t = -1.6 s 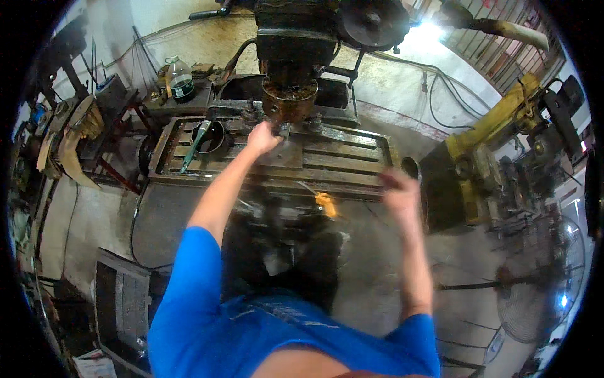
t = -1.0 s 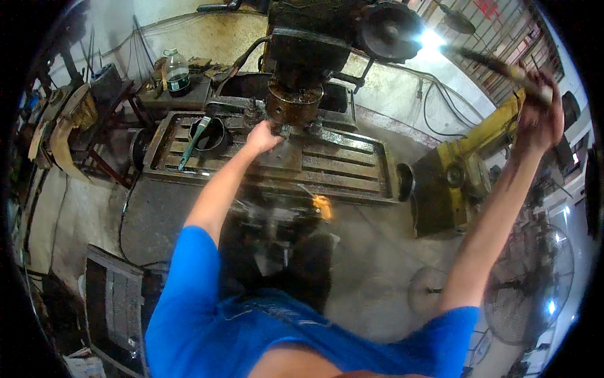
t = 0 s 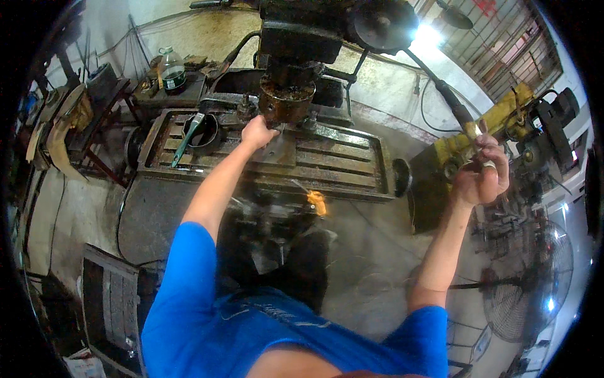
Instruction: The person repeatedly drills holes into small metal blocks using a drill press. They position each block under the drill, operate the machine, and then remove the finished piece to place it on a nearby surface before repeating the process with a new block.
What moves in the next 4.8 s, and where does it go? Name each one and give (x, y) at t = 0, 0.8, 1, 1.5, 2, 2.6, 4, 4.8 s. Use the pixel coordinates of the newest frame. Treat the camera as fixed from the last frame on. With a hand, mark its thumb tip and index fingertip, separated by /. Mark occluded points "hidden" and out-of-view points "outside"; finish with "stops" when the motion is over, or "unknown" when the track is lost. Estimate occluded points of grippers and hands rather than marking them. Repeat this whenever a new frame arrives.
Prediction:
drill press feed lever with taped handle: (455, 104) (451, 103) (442, 108) stops
green-handled brush: (187, 139) (187, 139) (187, 139) (187, 139) (187, 139) (187, 139) (187, 139) (225, 143)
left hand: (278, 133)/(264, 127) (275, 132)/(265, 130) (277, 133)/(266, 132) (266, 135)/(260, 129) (278, 137)/(268, 137) (277, 139)/(271, 140) (231, 185)/(230, 178) (214, 154)/(212, 149)
right hand: (489, 168)/(483, 150) (487, 167)/(478, 155) (472, 176)/(465, 166) (467, 178)/(465, 163) (470, 174)/(469, 158) (472, 171)/(469, 158) (465, 172)/(464, 164) (471, 177)/(467, 165)

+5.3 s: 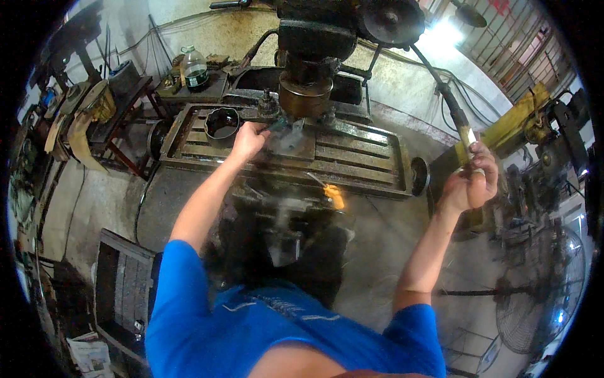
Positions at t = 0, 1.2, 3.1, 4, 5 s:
drill press feed lever with taped handle: (453, 107) (445, 112) hidden (496, 38) (496, 38)
green-handled brush: (272, 128) (283, 143) (238, 127) (203, 134) (203, 134)
orange-handled screwdriver: (330, 191) (330, 191) (330, 191) (330, 191) (312, 167)
left hand: (267, 131)/(263, 122) (269, 156)/(266, 146) (228, 141)/(228, 129) (191, 146)/(183, 134) (253, 193)/(255, 187)
right hand: (481, 171)/(474, 163) (465, 181)/(459, 174) unknown

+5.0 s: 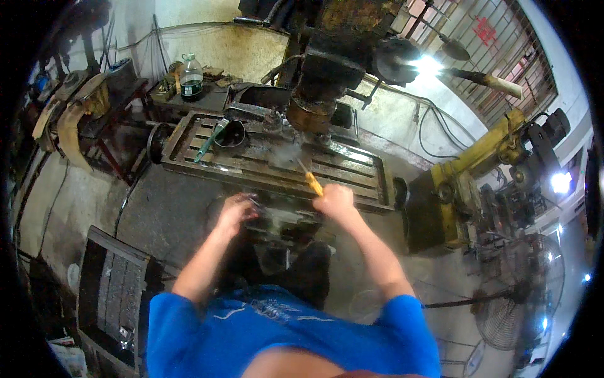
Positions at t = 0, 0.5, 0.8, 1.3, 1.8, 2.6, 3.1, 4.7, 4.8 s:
orange-handled screwdriver: (311, 180) (305, 181) (275, 239) (248, 245) (239, 244) (243, 247) (204, 239) (348, 217) (348, 213)
small metal block: (253, 205) (230, 210) (243, 212) (100, 286) (125, 338) hidden hidden hidden hidden
small metal block: hidden hidden hidden hidden hidden (106, 326) (158, 212) (291, 143) (290, 142)
left hand: (251, 202)/(252, 197) (230, 205)/(232, 203) (243, 204)/(244, 205) (108, 291)/(99, 282) (125, 344)/(119, 340) (109, 323)/(107, 324) (155, 220)/(155, 217) (281, 155)/(291, 147) (280, 153)/(290, 146)
right hand: (319, 201)/(326, 198) (317, 205)/(323, 202) (298, 252)/(304, 250) (278, 259)/(271, 255) (271, 255)/(266, 251) (272, 262)/(266, 256) (236, 251)/(242, 244) (351, 241)/(349, 238) (352, 237)/(350, 235)

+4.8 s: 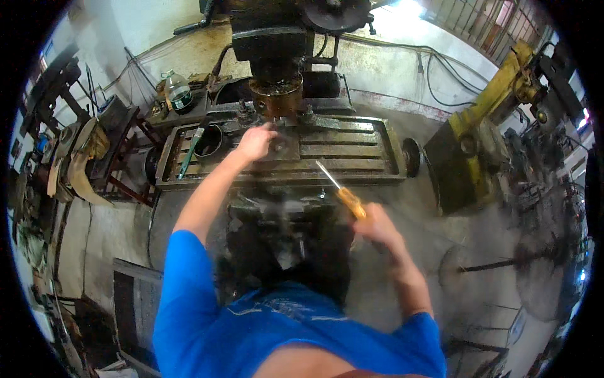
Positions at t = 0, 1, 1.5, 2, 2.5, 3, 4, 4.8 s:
drill press feed lever with taped handle: outside outside outside (445, 50) (431, 66) (426, 77) (426, 67) (424, 76)
green-handled brush: (192, 151) (192, 151) (192, 151) (192, 151) (192, 151) (192, 151) (191, 146) (258, 132)
orange-handled screwdriver: (346, 196) (325, 187) stops
left hand: (268, 144)/(277, 133) (280, 134)/(270, 129) (281, 132)/(270, 126) (284, 132)/(272, 127) (283, 132)/(269, 129) (284, 133)/(269, 130) (193, 157)/(192, 142) (260, 137)/(262, 136)
right hand: (356, 222)/(356, 219) (332, 195)/(336, 193) (539, 45)/(519, 5) (513, 114)/(505, 101) (483, 130)/(480, 127) (463, 146)/(465, 144) (462, 137)/(469, 134) (460, 144)/(464, 144)

